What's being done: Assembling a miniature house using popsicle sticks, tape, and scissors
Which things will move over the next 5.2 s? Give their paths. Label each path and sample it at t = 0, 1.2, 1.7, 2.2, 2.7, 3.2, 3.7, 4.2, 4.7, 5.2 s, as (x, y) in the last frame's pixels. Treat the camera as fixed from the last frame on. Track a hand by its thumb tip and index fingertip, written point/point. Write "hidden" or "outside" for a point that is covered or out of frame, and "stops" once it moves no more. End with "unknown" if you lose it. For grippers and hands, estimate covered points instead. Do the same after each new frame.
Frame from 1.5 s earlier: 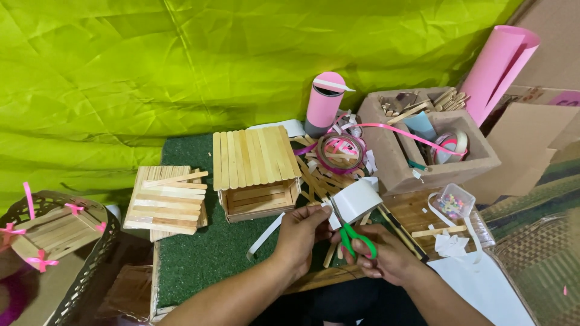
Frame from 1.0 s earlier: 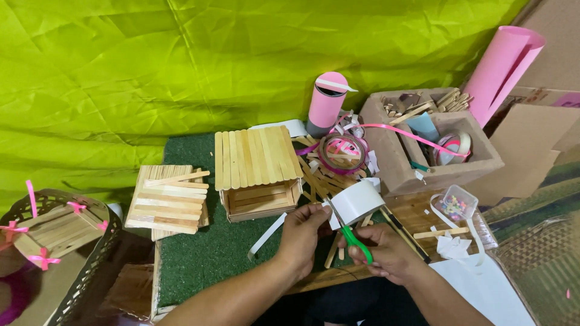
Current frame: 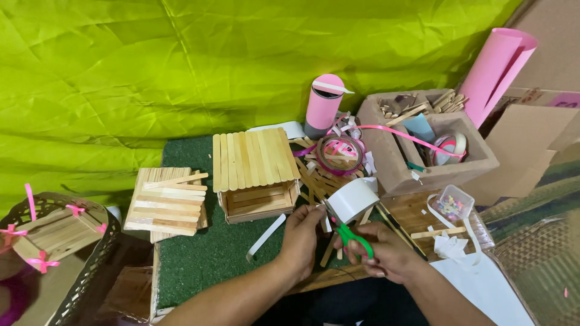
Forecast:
green-handled scissors: (344, 231) (373, 246) (401, 192) (328, 159) stops
white tape roll: (352, 200) (355, 205) (355, 205) (355, 205) (362, 192) (350, 175) (352, 190) stops
small white tape strip: (325, 222) (331, 223) (329, 223) (326, 223) (326, 217) (326, 210) (331, 212) (336, 227) (335, 245) (360, 236)
left hand: (319, 209)/(324, 215) (330, 212)/(333, 217) (329, 208)/(325, 217) (321, 216)/(328, 214) (322, 217)/(327, 222) (312, 216)/(319, 205) (316, 218)/(326, 207) (327, 230)/(332, 226) (319, 218)/(336, 236) (326, 223)/(344, 221)
right hand: (348, 242)/(339, 247) (398, 247)/(359, 263) (398, 219)/(414, 210) (353, 166)/(347, 168) (350, 189)/(355, 186) (333, 191)/(348, 191) (343, 210)/(335, 195) (343, 227)/(343, 222) (347, 245)/(349, 237) (380, 237)/(379, 235)

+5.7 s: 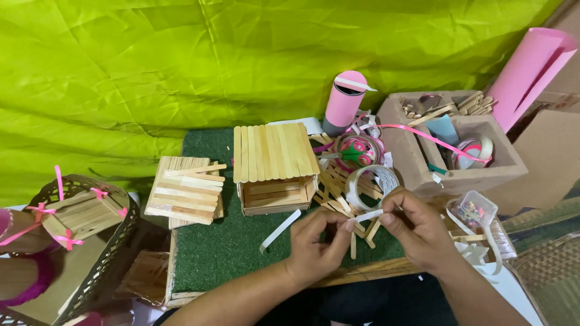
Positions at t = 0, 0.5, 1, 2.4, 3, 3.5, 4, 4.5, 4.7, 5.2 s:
small white tape strip: (366, 216) (353, 214) (353, 199) (351, 204) (388, 191) (349, 211) (269, 198) hidden hidden hidden
left hand: (350, 224)/(348, 222) (350, 221)/(345, 223) (348, 227)/(353, 216) (348, 230)/(352, 221) (341, 230)/(346, 229) (304, 249)/(285, 262) (247, 219)/(230, 190) (254, 212)/(240, 179) stops
right hand: (383, 220)/(382, 218) (373, 233)/(372, 225) (360, 225)/(362, 215) (360, 221)/(363, 215) (407, 202)/(411, 198) (365, 229)/(364, 225) (285, 206)/(281, 210) (271, 190)/(272, 189) (268, 192)/(268, 191) (267, 191)/(269, 200)

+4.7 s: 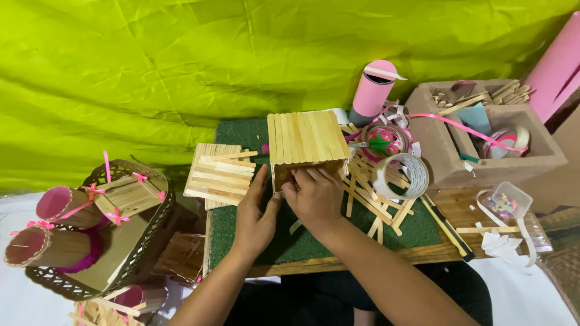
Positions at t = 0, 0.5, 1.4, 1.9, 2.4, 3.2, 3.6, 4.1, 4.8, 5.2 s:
right hand: (291, 176)/(292, 175) (291, 174)/(293, 183) (283, 181)/(294, 190) (286, 183)/(300, 193) (281, 185)/(290, 189) (288, 188)/(288, 195) (287, 184)/(283, 184) (278, 185)/(286, 180) (286, 173)/(284, 178) (288, 188)/(294, 189)

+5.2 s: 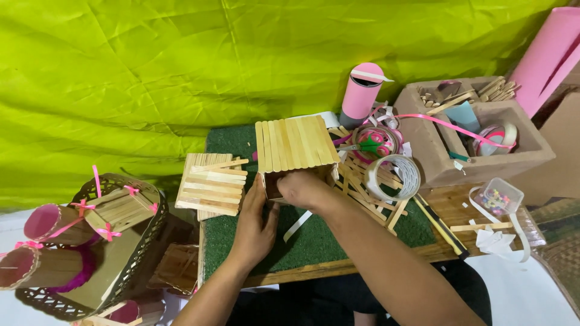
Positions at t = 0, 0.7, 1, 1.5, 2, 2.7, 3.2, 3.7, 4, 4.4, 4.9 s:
left hand: (278, 205)/(265, 174) (277, 209)/(263, 174) (276, 210)/(265, 173) (279, 207)/(265, 173) (277, 211)/(264, 174) (273, 204)/(247, 171) (270, 202)/(255, 174) (270, 202)/(258, 175) (270, 202)/(257, 175) (271, 202)/(258, 175) (269, 201)/(253, 171)
right hand: (282, 194)/(288, 195) (277, 192)/(278, 201) (268, 192)/(278, 205) (279, 192)/(282, 189) (271, 186)/(279, 203) (355, 206)/(346, 188) (321, 177)/(333, 201) (328, 174)/(331, 199) (329, 175)/(331, 200) (328, 173)/(331, 199) (322, 172)/(331, 198)

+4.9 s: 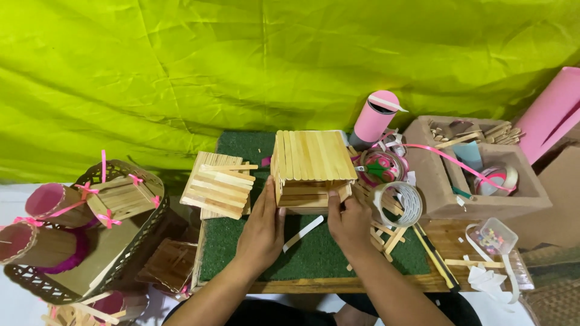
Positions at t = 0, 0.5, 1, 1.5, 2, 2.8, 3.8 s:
left hand: (281, 211)/(270, 180) (286, 211)/(267, 177) (285, 208)/(269, 178) (281, 207)/(276, 181) (281, 207)/(276, 184) (289, 214)/(279, 198) (339, 204)/(336, 189)
right hand: (334, 189)/(339, 216) (334, 190)/(341, 180) (337, 192)/(346, 178) (339, 190)/(343, 182) (339, 189)/(342, 194) (367, 203)/(378, 186) (418, 196)/(417, 184)

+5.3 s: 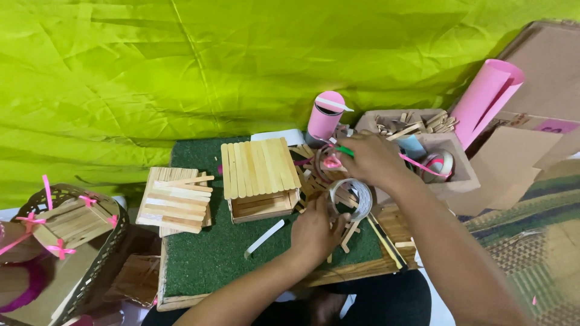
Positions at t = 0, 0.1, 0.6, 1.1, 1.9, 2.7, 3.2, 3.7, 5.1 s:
green-handled scissors: (341, 149) (356, 153) (367, 211) (366, 221) (362, 215) (359, 191) (369, 227) (368, 242) (355, 239)
left hand: (344, 216)/(325, 195) (343, 212)/(323, 193) (333, 210)/(328, 206) (336, 212)/(331, 206) (334, 209)/(332, 211) (334, 204)/(337, 208) (337, 211)/(330, 210) (334, 208)/(334, 207) (333, 206)/(331, 206)
right hand: (342, 154)/(344, 150) (350, 157)/(342, 149) (354, 224)/(358, 205) (376, 228)/(357, 209) (376, 220)/(356, 206) (366, 196)/(358, 186) (375, 237)/(358, 216) (362, 264)/(356, 242) (360, 251)/(345, 246)

